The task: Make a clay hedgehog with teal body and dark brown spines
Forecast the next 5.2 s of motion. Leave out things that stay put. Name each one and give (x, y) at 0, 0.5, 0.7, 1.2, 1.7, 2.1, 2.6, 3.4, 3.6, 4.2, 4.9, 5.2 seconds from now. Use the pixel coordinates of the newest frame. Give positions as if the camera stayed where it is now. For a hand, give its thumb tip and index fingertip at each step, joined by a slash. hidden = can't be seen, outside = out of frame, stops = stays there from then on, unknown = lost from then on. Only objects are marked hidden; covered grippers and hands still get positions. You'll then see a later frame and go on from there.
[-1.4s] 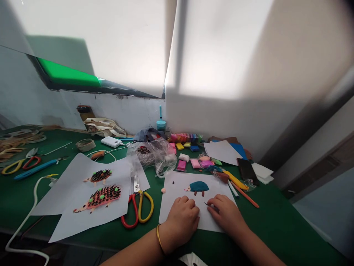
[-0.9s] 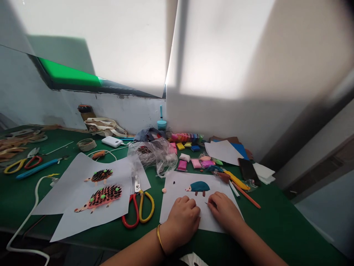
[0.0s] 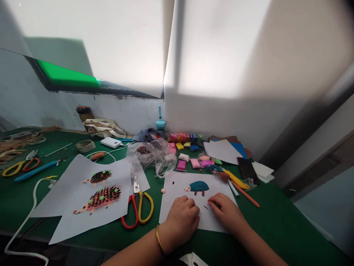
thin dark brown clay strip: (205, 207) hidden hidden hidden (199, 211) (196, 207) (193, 205) (193, 205) hidden hidden hidden hidden
left hand: (198, 218)/(198, 217) (198, 218)/(198, 217) (198, 218)/(197, 216) (193, 205)/(198, 196) (201, 214)/(201, 211) (193, 204)/(193, 198) (187, 205)/(194, 204) (195, 208)/(191, 204) (190, 204)/(190, 204) (188, 200)/(189, 202) (190, 202)/(189, 203) (190, 203)/(190, 203)
right hand: (210, 202)/(208, 205) (208, 205)/(208, 209) (208, 205)/(208, 209) (201, 201)/(204, 205) (199, 210)/(201, 214) (204, 204)/(200, 207) (205, 208)/(200, 210) (203, 204)/(199, 207) stops

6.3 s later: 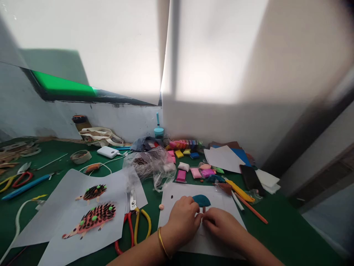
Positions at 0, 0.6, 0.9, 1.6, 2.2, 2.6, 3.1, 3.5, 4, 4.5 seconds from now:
multicolored clay pack: (184, 145) (181, 145) (193, 133) (197, 135) (200, 137) (197, 137) (189, 155) stops
right hand: (207, 219)/(205, 224) (194, 148)/(192, 141) (202, 140)/(203, 135) unknown

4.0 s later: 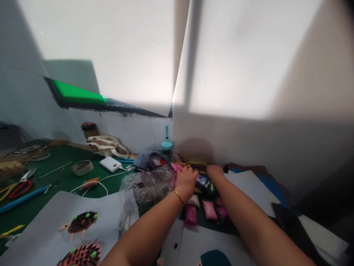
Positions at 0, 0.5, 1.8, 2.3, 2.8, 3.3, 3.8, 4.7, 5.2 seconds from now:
multicolored clay pack: (197, 180) (199, 179) (199, 180) (199, 178) (199, 168) (197, 174) stops
small thin metal sculpting tool: hidden hidden hidden hidden (224, 187) (224, 237) outside outside hidden
left hand: (194, 177)/(195, 175) (193, 177)/(195, 175) (193, 178)/(196, 176) (194, 175)/(196, 173) (198, 174)/(203, 169) (206, 234)/(211, 227) outside outside outside
right hand: (205, 171)/(207, 168) (210, 173)/(211, 171) (207, 173)/(206, 171) (210, 157)/(210, 159) (226, 188)/(222, 185) (240, 249)/(231, 240) outside outside (275, 248)/(268, 235)

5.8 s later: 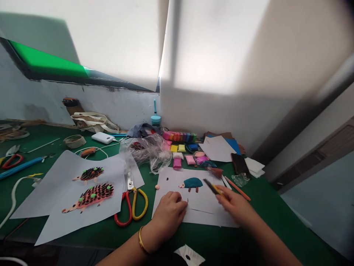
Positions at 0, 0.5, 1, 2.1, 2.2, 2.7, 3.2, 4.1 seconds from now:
yellow utility knife: (221, 193) (205, 211) (204, 210) (206, 207) (205, 207) (205, 207) (221, 197) (224, 196)
right hand: (220, 195)/(215, 187) (207, 213)/(198, 205) (207, 214)/(198, 206) (208, 210)/(199, 203) (208, 209)/(199, 203) (208, 210)/(198, 205) (220, 198)/(214, 191) (199, 196)/(200, 196)

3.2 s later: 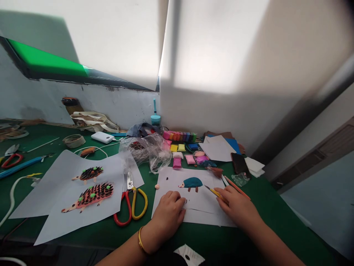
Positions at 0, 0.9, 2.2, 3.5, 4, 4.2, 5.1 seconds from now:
small thin metal sculpting tool: hidden (198, 198) (192, 196) (192, 187) (192, 193) (192, 193) (190, 187)
left hand: (183, 210)/(187, 203) (182, 210)/(185, 207) (182, 210)/(184, 207) (182, 209)/(183, 207) (183, 202)/(182, 204) stops
right hand: (219, 197)/(213, 190) (198, 196)/(199, 195) (194, 193)/(193, 194) (194, 187)/(192, 187) (194, 192)/(192, 193) (194, 190)/(193, 193) (192, 185)/(189, 189)

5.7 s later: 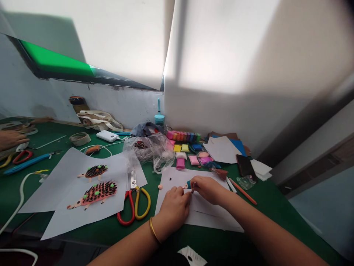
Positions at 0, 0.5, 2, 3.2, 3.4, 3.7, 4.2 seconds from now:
small thin metal sculpting tool: (194, 188) (195, 187) (192, 200) (194, 202) (201, 199) (199, 201) (197, 202)
left hand: (189, 201)/(190, 198) (189, 202)/(191, 197) (184, 203)/(188, 203) (186, 200)/(190, 202) (190, 204)/(196, 205) (189, 203)/(190, 206) (188, 201)/(189, 204)
right hand: (194, 188)/(191, 189) (199, 184)/(197, 185) (197, 197)/(197, 197) (199, 198)/(199, 198) (203, 193)/(204, 195) (202, 195)/(202, 196) (199, 199)/(199, 201)

